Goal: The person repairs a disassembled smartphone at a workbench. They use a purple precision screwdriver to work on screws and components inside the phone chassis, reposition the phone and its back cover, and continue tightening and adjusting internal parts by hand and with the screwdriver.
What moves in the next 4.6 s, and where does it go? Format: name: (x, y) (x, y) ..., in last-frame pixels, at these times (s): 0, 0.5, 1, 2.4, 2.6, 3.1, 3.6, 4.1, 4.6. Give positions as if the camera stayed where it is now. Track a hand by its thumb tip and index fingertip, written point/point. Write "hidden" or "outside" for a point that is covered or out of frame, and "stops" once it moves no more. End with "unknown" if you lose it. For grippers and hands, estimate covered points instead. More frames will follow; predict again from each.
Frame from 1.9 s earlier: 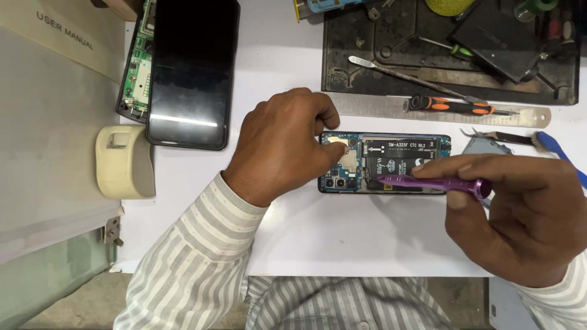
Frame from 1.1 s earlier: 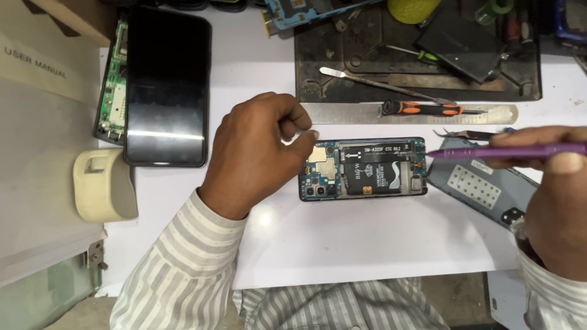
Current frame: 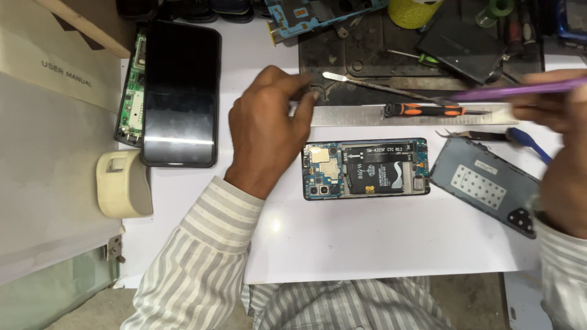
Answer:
purple precision screwdriver: (518, 91) (561, 141) (524, 136) (556, 132) stops
light blue phone midframe: (316, 13) (319, 7) (314, 50) (375, 161) (368, 164) (367, 170) (366, 171) (365, 173) (366, 168)
left hand: (311, 95)/(308, 81) (279, 21)/(266, 27) (247, 99)/(243, 96) (267, 175)/(294, 115) (315, 211)/(314, 122) (317, 211)/(319, 129) (322, 209)/(320, 127) (321, 209)/(329, 147) (316, 201)/(329, 131)
right hand: (568, 98)/(540, 103) (558, 157)/(557, 139) (530, 152)/(525, 122) (423, 207)/(423, 129) (405, 205)/(411, 132) (404, 212)/(404, 134) (411, 213)/(409, 140) (411, 218)/(410, 147) (407, 211)/(400, 132)

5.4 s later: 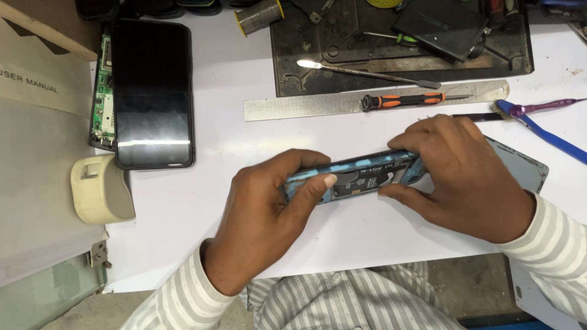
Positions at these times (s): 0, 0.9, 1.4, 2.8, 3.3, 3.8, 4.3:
opened smartphone with exposed battery: (354, 176) (362, 195) (366, 197) (370, 206) (358, 209) (368, 178) (358, 173)
light blue phone midframe: (354, 174) (361, 198) (366, 200) (370, 211) (358, 214) (368, 178) (358, 173)
left hand: (331, 181)/(322, 168) (337, 207)/(333, 198) (339, 210)/(335, 201) (354, 220)/(350, 207) (325, 227)/(314, 216) (315, 200)/(320, 183) (320, 179)/(330, 179)
right hand: (386, 199)/(394, 143) (388, 209)/(385, 182) (405, 209)/(402, 185) (386, 222)/(388, 198) (392, 221)/(394, 196) (409, 164)/(408, 158) (403, 157)/(393, 171)

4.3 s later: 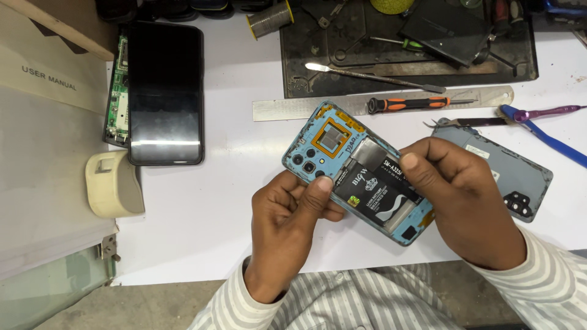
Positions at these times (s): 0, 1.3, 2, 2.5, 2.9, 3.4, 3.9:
opened smartphone with exposed battery: (362, 174) (336, 143) (340, 178) (332, 177) (336, 165) (346, 176) (354, 195)
light blue phone midframe: (362, 174) (336, 143) (340, 178) (332, 177) (336, 165) (346, 176) (354, 195)
left hand: (325, 179)/(335, 180) (338, 184)/(347, 184) (324, 177)/(302, 128) (298, 160)/(301, 140) (301, 166)/(318, 153) (309, 190)/(315, 171) (333, 205)/(337, 184)
right hand: (408, 160)/(397, 173) (373, 218)/(364, 211) (418, 198)/(398, 220) (417, 221)/(434, 187) (408, 223)/(399, 214) (416, 195)/(406, 181) (414, 212)/(404, 200)

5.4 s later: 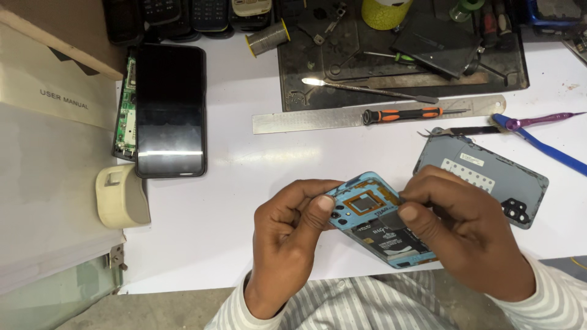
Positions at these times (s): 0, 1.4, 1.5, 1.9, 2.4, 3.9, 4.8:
purple precision screwdriver: (543, 119) (543, 119) (543, 119) (539, 120) (535, 121) (335, 98) (389, 85)
opened smartphone with exposed battery: (381, 223) (346, 198) (340, 193) (346, 188) (336, 175) (350, 169) (350, 169)
light blue phone midframe: (376, 218) (342, 198) (337, 193) (343, 188) (333, 174) (346, 170) (346, 170)
left hand: (330, 193)/(346, 185) (287, 192)/(296, 184) (282, 190)/(291, 181) (312, 227)/(284, 149) (299, 215)/(274, 149) (286, 117)/(276, 91) (312, 132)/(323, 122)
right hand: (402, 210)/(403, 215) (383, 175)/(381, 153) (400, 154)/(401, 130) (456, 115)/(458, 94) (546, 114)/(545, 97) (348, 110)/(347, 92) (418, 80)/(402, 75)

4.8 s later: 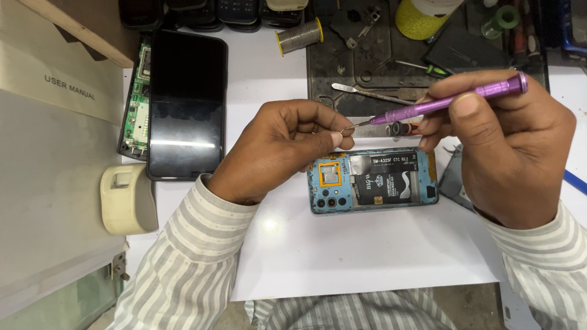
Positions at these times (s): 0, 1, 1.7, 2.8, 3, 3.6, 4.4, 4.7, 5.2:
purple precision screwdriver: (445, 103) (457, 104) (452, 110) (401, 144) (399, 145) (401, 147) (368, 153) (356, 155) hidden
tiny screw: (346, 128) (353, 128) (356, 136) hidden hidden hidden hidden hidden hidden
left hand: (337, 140)/(346, 130) (342, 134)/(347, 138) (342, 141)/(349, 143) (326, 159)/(323, 137) (327, 159)/(324, 138) (364, 165)/(366, 149) (321, 165)/(324, 142) stops
right hand: (465, 98)/(442, 89) (478, 100)/(456, 97) (466, 104)/(449, 102) (397, 147)/(398, 138) (393, 151)/(395, 140) (370, 151)/(400, 144) (380, 160)/(423, 146) (395, 164)/(377, 126) (409, 153)/(409, 141)

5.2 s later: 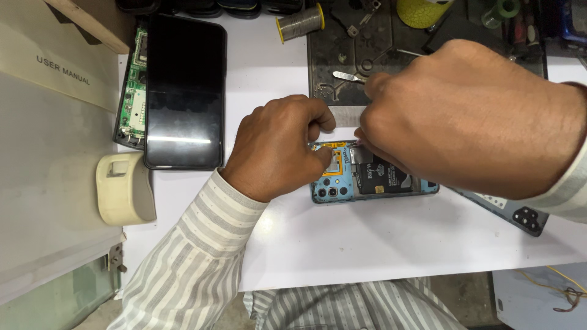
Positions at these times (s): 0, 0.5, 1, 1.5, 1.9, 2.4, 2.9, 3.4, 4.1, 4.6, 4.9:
purple precision screwdriver: hidden hidden hidden hidden hidden hidden hidden hidden (402, 104) (391, 98) (433, 102)
left hand: (320, 155)/(322, 133) (321, 155)/(322, 133) (320, 156)/(323, 133) (321, 156)/(322, 132) (321, 155)/(322, 132) (321, 155)/(323, 132) (321, 154)/(323, 132) (321, 153)/(321, 131) (309, 121)/(307, 108) (310, 123)/(307, 108) (329, 120)/(330, 91)
right hand: (411, 142)/(411, 130) (412, 134)/(398, 115) (406, 135)/(383, 110) (411, 140)/(410, 128) (416, 141)/(407, 129) (403, 138)/(390, 117) (421, 143)/(418, 138) (408, 148)/(404, 133) (387, 111)/(388, 91) (377, 107)/(379, 88) (418, 105)/(411, 91)

